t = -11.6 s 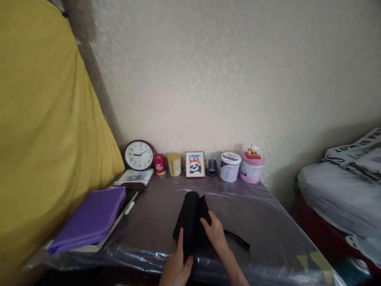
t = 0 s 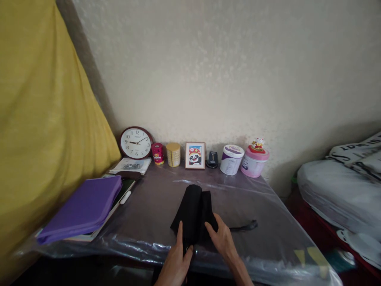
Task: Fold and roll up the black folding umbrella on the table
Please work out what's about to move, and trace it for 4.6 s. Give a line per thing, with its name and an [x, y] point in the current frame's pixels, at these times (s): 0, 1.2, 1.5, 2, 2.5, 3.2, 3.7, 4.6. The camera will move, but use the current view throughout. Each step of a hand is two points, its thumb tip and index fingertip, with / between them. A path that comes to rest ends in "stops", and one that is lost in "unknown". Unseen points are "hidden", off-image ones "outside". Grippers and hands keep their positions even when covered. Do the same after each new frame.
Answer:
right hand: [209, 221]/[209, 213] [185, 223]/[181, 221] [184, 230]/[179, 230] [190, 228]/[181, 227] [191, 191]/[187, 189] [210, 213]/[207, 211] [195, 213]/[194, 204] [185, 229]/[180, 228]

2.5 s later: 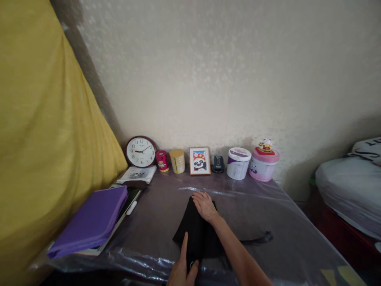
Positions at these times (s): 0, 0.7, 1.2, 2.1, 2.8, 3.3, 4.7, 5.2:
black folding umbrella: [195, 228] [196, 227] [193, 227] [195, 222] [193, 229] [193, 223] [204, 225] [201, 223]
right hand: [196, 200]/[191, 198] [217, 224]/[214, 222] [200, 225]/[199, 215] [190, 243]/[185, 242] [192, 212]/[187, 205] [199, 209]/[205, 202] [209, 208]/[210, 202] [202, 210]/[208, 200]

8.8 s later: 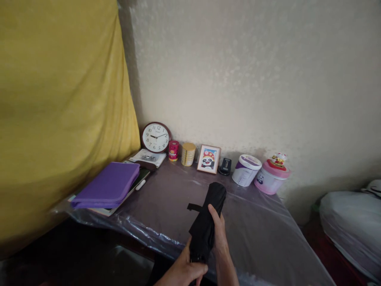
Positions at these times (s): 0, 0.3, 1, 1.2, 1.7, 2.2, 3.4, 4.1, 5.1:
black folding umbrella: [206, 222] [202, 221] [197, 219] [197, 220] [198, 220] [196, 221] [197, 222] [197, 221] [198, 218]
left hand: [208, 268]/[205, 238] [197, 256]/[192, 225] [179, 246]/[186, 215] [177, 241]/[187, 217] [183, 242]/[188, 218] [176, 249]/[187, 218] [179, 247]/[189, 221] [177, 249]/[190, 222] [180, 240]/[183, 216]
right hand: [210, 206]/[209, 202] [202, 208]/[221, 198] [203, 216]/[201, 221] [201, 213]/[198, 218] [198, 208]/[196, 214] [198, 204]/[197, 209] [197, 211]/[195, 211] [202, 212]/[200, 206] [229, 227]/[225, 231]

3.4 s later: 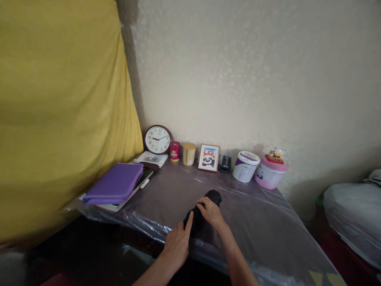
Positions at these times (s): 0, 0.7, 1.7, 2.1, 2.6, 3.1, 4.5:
black folding umbrella: [199, 214] [198, 213] [200, 211] [200, 211] [194, 206] [196, 206] [199, 204]
left hand: [183, 237]/[191, 213] [181, 239]/[192, 214] [184, 230]/[186, 209] [183, 233]/[189, 210] [173, 218]/[175, 200] [178, 217]/[180, 204] [192, 226]/[190, 226]
right hand: [199, 204]/[196, 205] [203, 204]/[201, 199] [229, 216]/[226, 222] stops

